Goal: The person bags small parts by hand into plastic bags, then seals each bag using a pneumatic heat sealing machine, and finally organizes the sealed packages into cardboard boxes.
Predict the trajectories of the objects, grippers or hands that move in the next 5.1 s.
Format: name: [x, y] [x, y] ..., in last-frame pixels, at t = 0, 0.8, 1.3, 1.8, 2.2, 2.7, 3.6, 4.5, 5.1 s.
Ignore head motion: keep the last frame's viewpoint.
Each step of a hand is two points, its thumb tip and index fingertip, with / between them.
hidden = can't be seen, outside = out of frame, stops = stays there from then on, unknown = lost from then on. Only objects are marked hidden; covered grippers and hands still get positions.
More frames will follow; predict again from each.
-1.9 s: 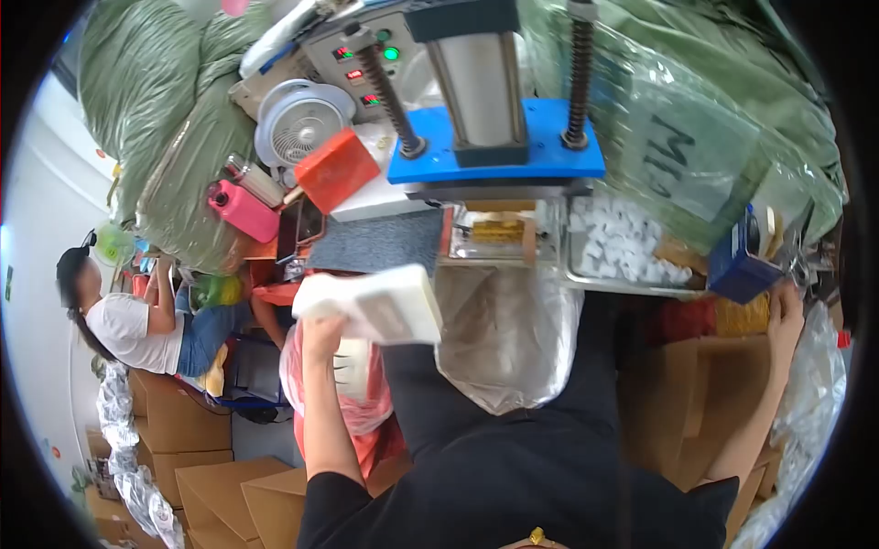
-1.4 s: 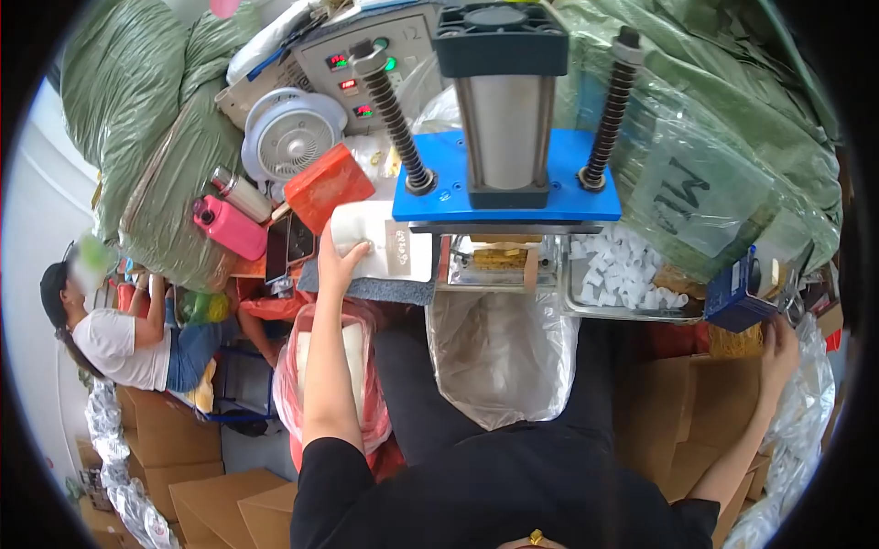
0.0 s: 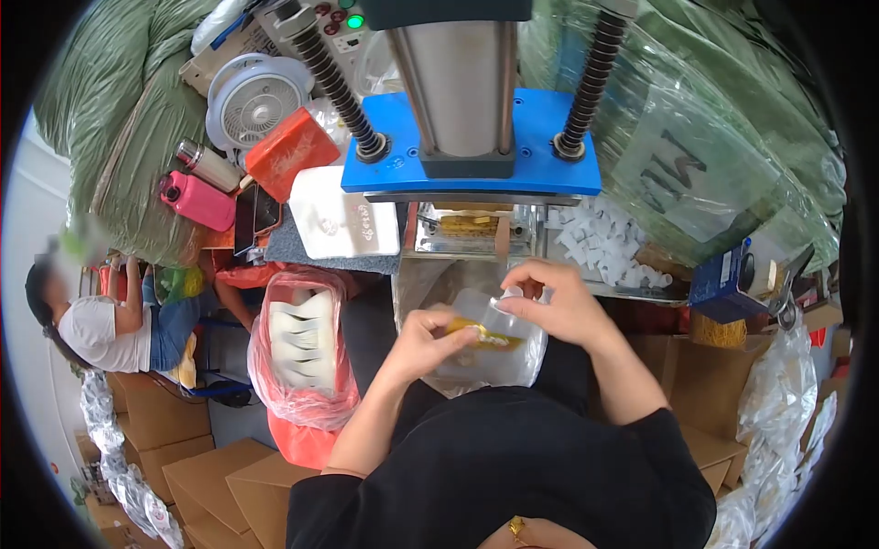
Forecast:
clear pouch with gold label: [483, 336] [468, 274] [468, 274] hidden hidden hidden hidden hidden hidden
clear pouch with gold label: hidden hidden [386, 256] [338, 232] [373, 240] [376, 247] [474, 277] hidden hidden
clear pouch with gold label: hidden hidden hidden hidden hidden hidden hidden [468, 309] [488, 335]
white plastic spout: hidden hidden [545, 252] [531, 289] [535, 282] [514, 306] hidden hidden hidden
left hand: [476, 335]/[472, 334] [426, 242]/[421, 233] [366, 276]/[366, 268] [330, 239]/[326, 229] [366, 261]/[367, 249] [365, 273]/[367, 262] [458, 256]/[461, 260] [449, 320]/[449, 314] [474, 330]/[474, 330]
right hand: [507, 307]/[508, 288] [555, 241]/[552, 227] [553, 253]/[547, 242] [538, 285]/[529, 272] [538, 278]/[531, 270] [522, 303]/[515, 294] [571, 269]/[568, 246] [507, 288]/[507, 284] [507, 279]/[498, 274]

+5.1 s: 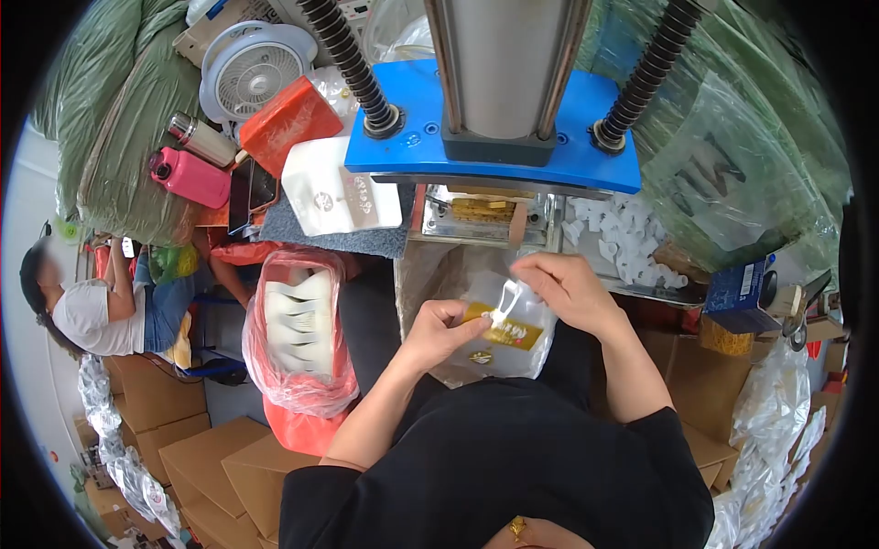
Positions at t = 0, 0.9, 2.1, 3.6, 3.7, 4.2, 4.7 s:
clear pouch with gold label: [500, 331] [485, 260] hidden hidden hidden hidden hidden
clear pouch with gold label: hidden [385, 242] [476, 255] hidden hidden hidden hidden
clear pouch with gold label: hidden hidden hidden hidden hidden [412, 259] [479, 278]
white plastic spout: hidden hidden hidden hidden [581, 230] [535, 277] [484, 207]
left hand: [485, 324]/[484, 323] [371, 268]/[374, 246] [422, 224]/[401, 198] [471, 238]/[473, 237] [414, 227]/[395, 202] [406, 274]/[399, 271] [468, 255]/[471, 255]
right hand: [526, 274]/[516, 267] [571, 246]/[577, 229] [574, 233]/[573, 218] [572, 238]/[568, 219] [578, 232]/[581, 219] [546, 267]/[543, 260] [564, 248]/[562, 222]

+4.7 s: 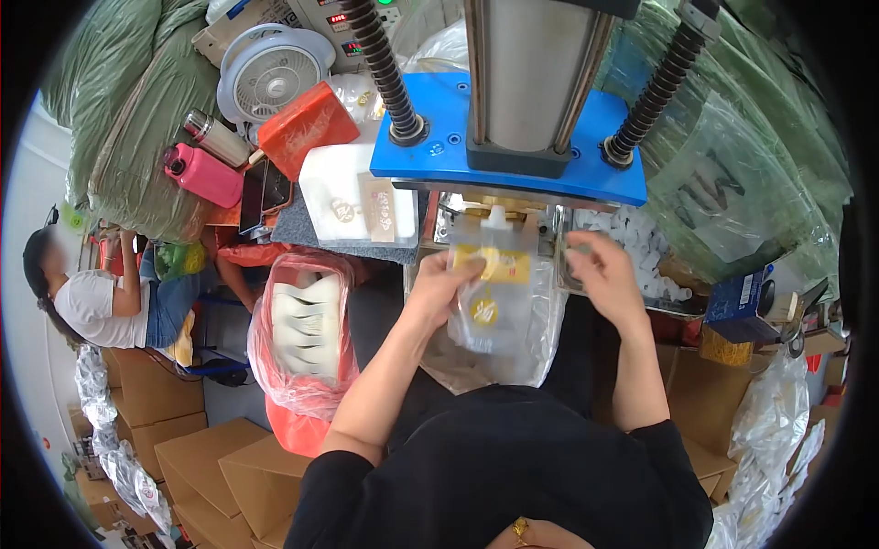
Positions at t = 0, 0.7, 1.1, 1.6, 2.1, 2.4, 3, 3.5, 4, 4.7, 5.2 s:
clear pouch with gold label: [489, 285] [493, 268] hidden hidden hidden hidden hidden hidden hidden hidden hidden
clear pouch with gold label: hidden [393, 241] [490, 311] [505, 304] [490, 292] [495, 271] [495, 266] hidden hidden hidden hidden
clear pouch with gold label: hidden hidden hidden hidden hidden hidden [378, 226] [503, 332] [503, 270] [524, 301] hidden
clear pouch with gold label: hidden hidden hidden hidden hidden hidden hidden hidden hidden [461, 275] [509, 334]
white plastic spout: hidden hidden [524, 301] [537, 274] [502, 222] hidden hidden hidden hidden hidden hidden
white plastic spout: hidden hidden hidden hidden hidden hidden [587, 250] [525, 280] hidden hidden hidden
white plastic spout: hidden hidden hidden hidden hidden hidden hidden hidden hidden [570, 290] [534, 283]
left hand: [480, 263]/[482, 263] [376, 252]/[376, 242] [485, 321]/[476, 314] [500, 317]/[490, 312] [486, 271]/[490, 268] [487, 244]/[489, 244] [378, 252]/[377, 247] [487, 324]/[488, 323] [471, 249]/[473, 251] [444, 290]/[444, 282] [499, 327]/[500, 324]
right hand: [572, 258]/[570, 233] [583, 254]/[581, 246] [539, 307]/[530, 295] [549, 280]/[543, 266] [570, 272]/[562, 245] [595, 265]/[593, 238] [587, 262]/[579, 236] [525, 293]/[520, 267] [578, 255]/[581, 244] [550, 301]/[553, 283] [582, 248]/[595, 212]

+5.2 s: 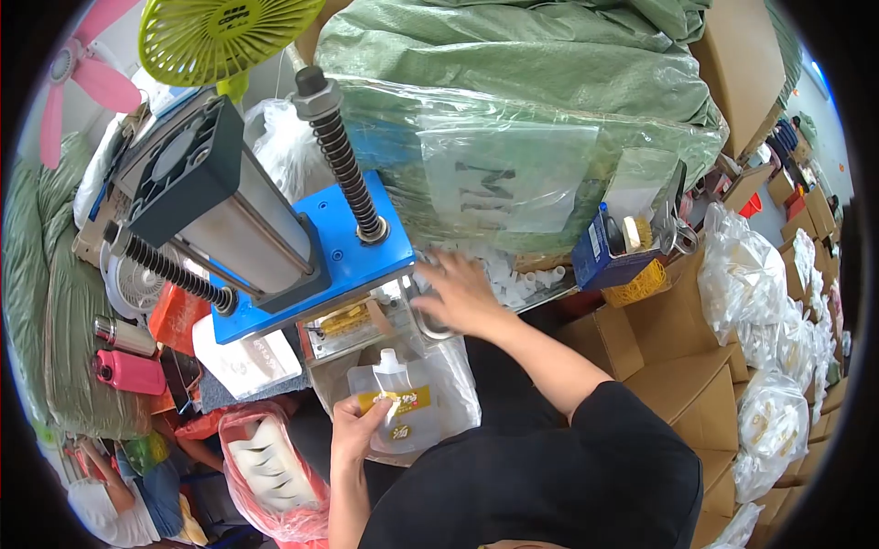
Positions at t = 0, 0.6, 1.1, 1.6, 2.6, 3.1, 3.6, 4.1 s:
clear pouch with gold label: [396, 408] [363, 380] [355, 367] [355, 367] hidden hidden hidden hidden
clear pouch with gold label: hidden hidden hidden [359, 389] [385, 343] [385, 343] hidden hidden
white plastic spout: [389, 360] [340, 325] [338, 323] [336, 321] hidden hidden hidden hidden
white plastic spout: hidden hidden [448, 285] [409, 358] hidden hidden hidden hidden
left hand: [389, 405]/[391, 401] [353, 362]/[357, 358] [285, 367]/[253, 353] [327, 405]/[321, 399] [271, 402]/[256, 395] [240, 402]/[233, 399] [247, 409]/[240, 411] [260, 415]/[243, 407]
right hand: [421, 305]/[413, 270] [438, 294]/[431, 274] [450, 288]/[447, 275] [421, 357]/[406, 350] [461, 293]/[456, 275] [403, 359]/[390, 350] [261, 399]/[259, 396] [259, 407]/[255, 403]

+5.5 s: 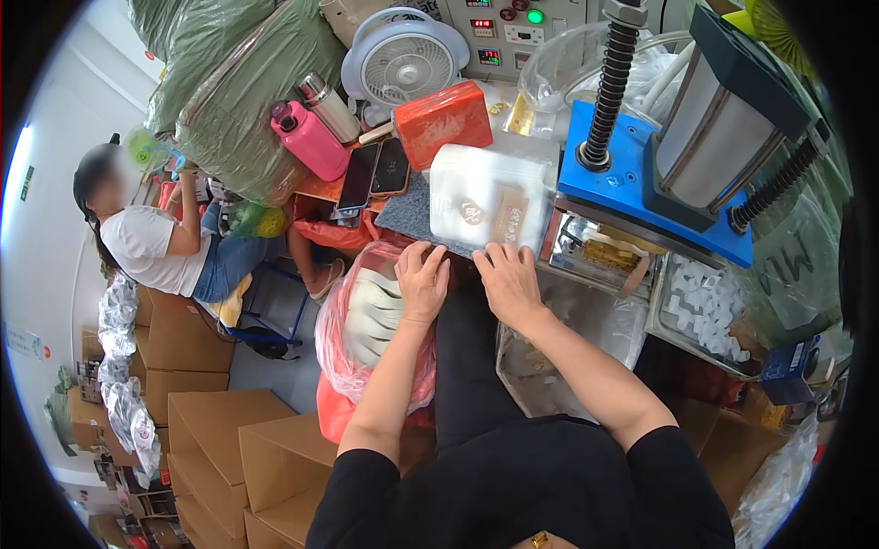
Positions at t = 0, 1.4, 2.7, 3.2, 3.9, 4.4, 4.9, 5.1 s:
left hand: [445, 262]/[442, 247] [444, 266]/[439, 246] [463, 288]/[453, 256] unknown
right hand: [491, 277]/[480, 254] [509, 411]/[505, 394] [526, 412]/[527, 393] unknown

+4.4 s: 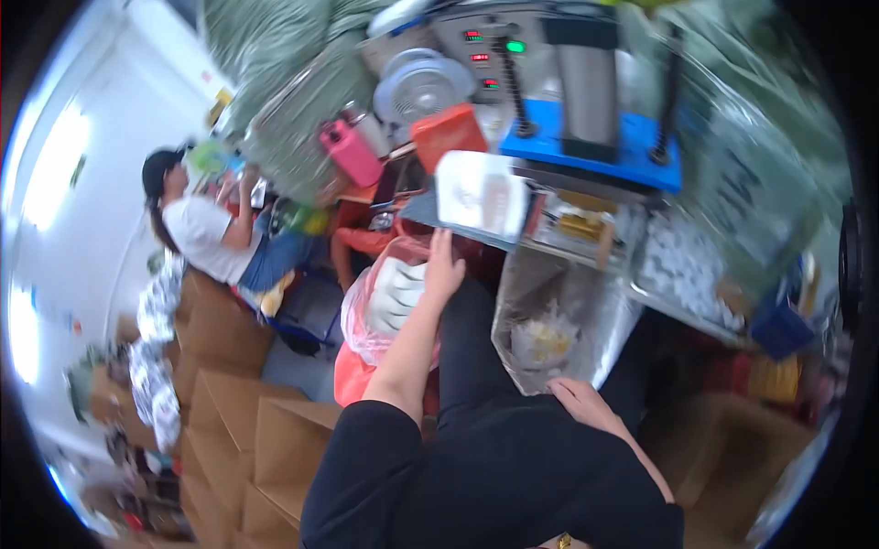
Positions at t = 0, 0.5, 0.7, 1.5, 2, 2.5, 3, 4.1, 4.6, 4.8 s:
red woven sack: hidden hidden [390, 229] [424, 236] [424, 241] [425, 245] [427, 249] [435, 250] [436, 250] [428, 252]
left hand: [461, 257]/[450, 228] [431, 262]/[429, 253] [391, 237]/[390, 233] [432, 226]/[435, 226] [440, 236]/[441, 229] [437, 223]/[440, 217] [435, 228]/[439, 223] [438, 228]/[444, 223] [435, 235]/[441, 230] [430, 236]/[436, 231]
right hand: [557, 386]/[551, 386] [518, 364]/[515, 362] [477, 350]/[473, 339] [465, 343]/[447, 333] [457, 343]/[444, 333] unknown

